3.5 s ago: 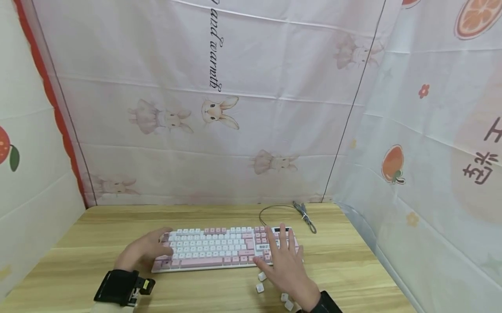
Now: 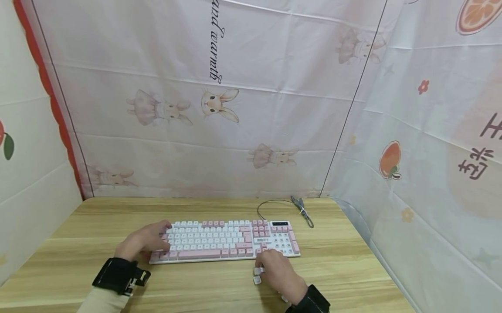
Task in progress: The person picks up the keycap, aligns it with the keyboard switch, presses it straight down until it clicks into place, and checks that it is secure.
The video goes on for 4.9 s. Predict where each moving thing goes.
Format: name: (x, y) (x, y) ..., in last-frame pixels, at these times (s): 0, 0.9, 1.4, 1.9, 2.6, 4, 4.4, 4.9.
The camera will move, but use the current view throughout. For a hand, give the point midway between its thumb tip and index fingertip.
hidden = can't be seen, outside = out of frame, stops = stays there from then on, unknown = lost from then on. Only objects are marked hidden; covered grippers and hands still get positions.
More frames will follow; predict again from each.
small white keycap: (258, 270) (262, 257) (268, 258) (268, 253) (270, 248) (284, 241) stops
right hand: (256, 271) (256, 258) (259, 258) (260, 255) (257, 249) (276, 243) stops

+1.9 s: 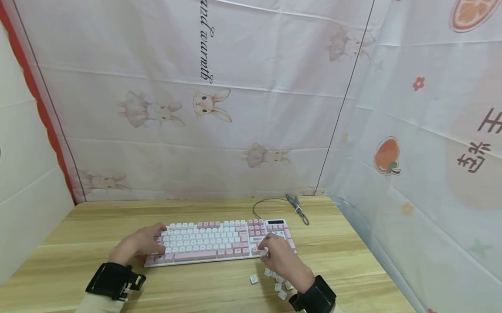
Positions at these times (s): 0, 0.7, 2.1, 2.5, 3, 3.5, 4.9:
small white keycap: (264, 252) (266, 247) (279, 239) (280, 241) (281, 241) (282, 242) hidden
right hand: (257, 254) (253, 249) (272, 241) (272, 244) stops

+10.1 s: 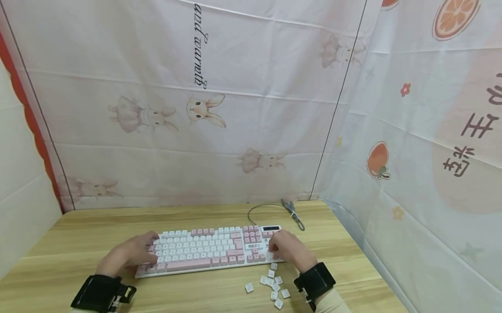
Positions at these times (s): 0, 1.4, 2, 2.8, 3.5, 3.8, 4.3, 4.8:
small white keycap: (249, 288) (249, 288) (249, 288) (249, 288) (248, 286) (248, 285) (249, 279) (251, 276)
right hand: (267, 254) (268, 256) (268, 254) (244, 279) (243, 291) (242, 290) (244, 281) (245, 279)

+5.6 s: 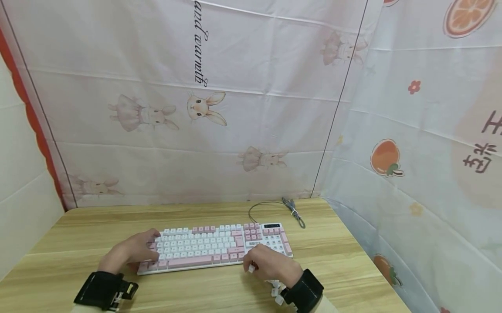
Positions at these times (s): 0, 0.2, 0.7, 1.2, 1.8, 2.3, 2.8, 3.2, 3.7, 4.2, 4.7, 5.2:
small white keycap: (251, 269) (253, 268) (254, 263) (254, 262) (255, 259) (257, 256) (263, 248) (269, 240) (272, 238) (275, 237) stops
right hand: (246, 272) (246, 272) (248, 266) (248, 265) (248, 261) (250, 259) (257, 248) (263, 241) (266, 239) stops

